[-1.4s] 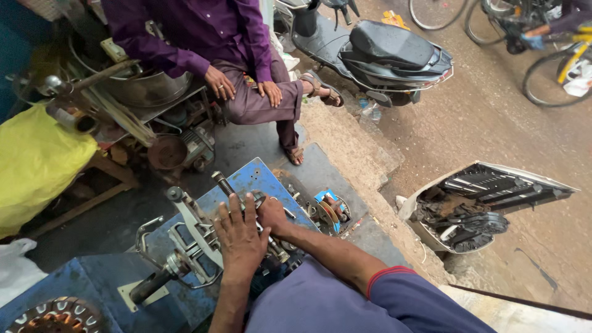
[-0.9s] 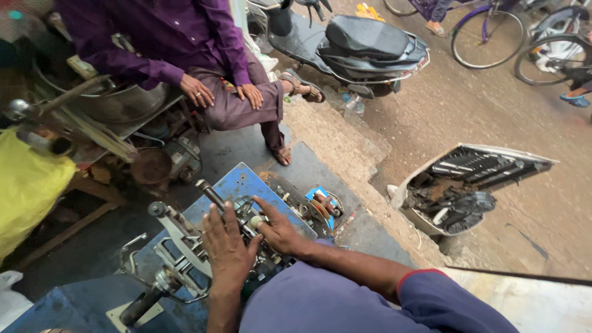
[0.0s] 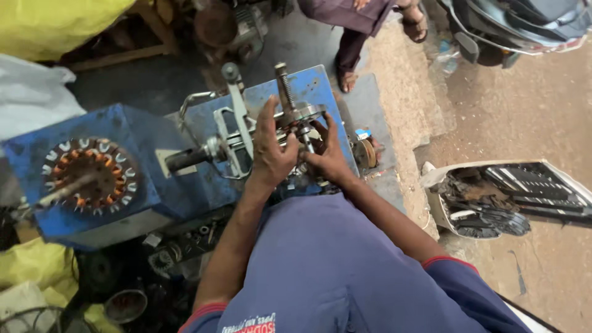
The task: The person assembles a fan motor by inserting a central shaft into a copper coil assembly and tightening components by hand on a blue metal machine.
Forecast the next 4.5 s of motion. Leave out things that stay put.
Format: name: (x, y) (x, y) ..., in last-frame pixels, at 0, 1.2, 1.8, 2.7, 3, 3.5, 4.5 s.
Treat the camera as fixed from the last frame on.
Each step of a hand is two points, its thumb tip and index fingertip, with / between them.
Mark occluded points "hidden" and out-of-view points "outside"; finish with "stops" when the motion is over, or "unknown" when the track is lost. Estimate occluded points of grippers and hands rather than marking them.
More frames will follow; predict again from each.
green-edged motor stator on a steel shaft: (300, 117) (296, 124) (297, 122) (297, 130) (303, 131) stops
left hand: (291, 134)/(270, 97) (287, 134)/(281, 109) (290, 132)/(284, 112) (292, 141)/(284, 121) (296, 142)/(290, 122) (302, 142)/(297, 121) (302, 138)/(294, 118)
right hand: (303, 158)/(325, 115) (303, 159)/(337, 112) (302, 156)/(321, 112) (298, 163)/(319, 116) (301, 163)/(326, 117) (305, 161)/(320, 119) (303, 158)/(321, 115)

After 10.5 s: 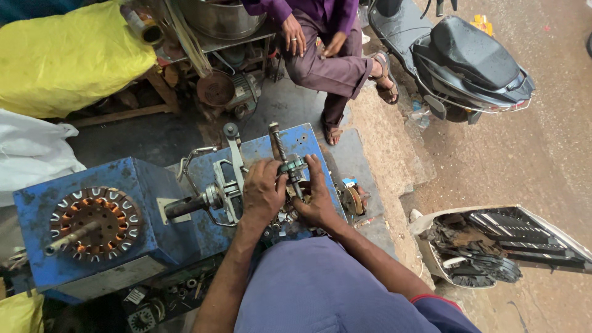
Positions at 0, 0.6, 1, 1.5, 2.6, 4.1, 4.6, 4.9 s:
green-edged motor stator on a steel shaft: (289, 166) (289, 165) (289, 163) (290, 160) stops
left hand: (286, 175)/(279, 163) (284, 176)/(281, 154) (283, 173)/(284, 152) (286, 168)/(285, 139) (299, 162)/(294, 130) (288, 171)/(279, 134) (291, 171)/(284, 135) (290, 168)/(285, 134)
right hand: (296, 197)/(310, 155) (295, 197)/(310, 155) (296, 195)/(310, 152) (298, 189)/(311, 146) (296, 187)/(314, 145) (296, 191)/(320, 144) stops

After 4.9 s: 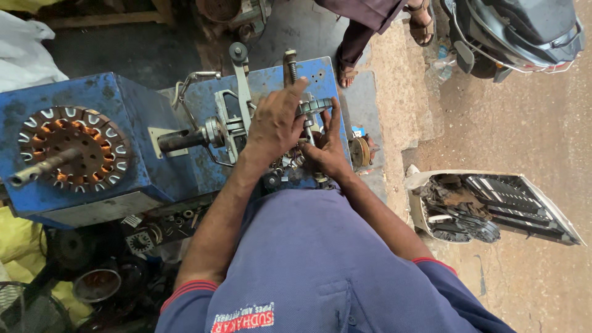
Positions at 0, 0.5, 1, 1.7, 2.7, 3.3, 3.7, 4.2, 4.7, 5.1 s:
left hand: (302, 119)/(304, 78) (289, 123)/(293, 80) (292, 124)/(295, 84) (295, 123)/(295, 82) (296, 125)/(298, 82) (300, 126)/(304, 81) (304, 124)/(306, 83) (297, 131)/(300, 91) (300, 126)/(308, 85) (301, 127)/(302, 82)
right hand: (304, 147)/(337, 97) (303, 146)/(337, 97) (304, 147)/(338, 98) (301, 143)/(337, 97) (299, 141)/(328, 98) (299, 142)/(336, 101) (301, 152)/(329, 109) (299, 156)/(328, 112) (299, 146)/(336, 111) (298, 145)/(334, 105)

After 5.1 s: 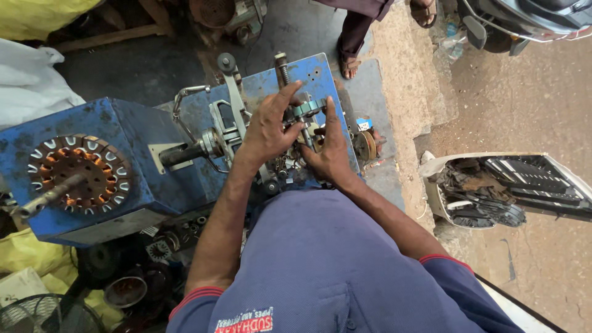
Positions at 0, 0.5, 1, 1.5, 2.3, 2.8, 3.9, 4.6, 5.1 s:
left hand: (302, 125)/(297, 80) (299, 123)/(295, 80) (299, 125)/(297, 80) (298, 118)/(292, 78) (300, 124)/(298, 81) (297, 121)/(294, 79) (300, 127)/(304, 80) (293, 117)/(293, 78) (296, 120)/(292, 79)
right hand: (302, 143)/(334, 98) (300, 143)/(330, 95) (297, 142)/(322, 96) (298, 142)/(319, 98) (296, 139)/(323, 95) (297, 140)/(323, 96) (294, 138)/(328, 93) (296, 139)/(320, 94) (295, 141)/(320, 96)

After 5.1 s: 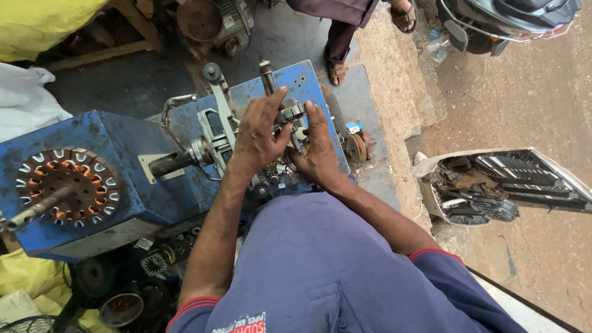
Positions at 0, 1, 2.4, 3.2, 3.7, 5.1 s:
left hand: (288, 127)/(282, 87) (290, 126)/(283, 91) (294, 125)/(289, 106) (287, 118)/(280, 104) (278, 110)/(274, 104) (280, 110)/(276, 104)

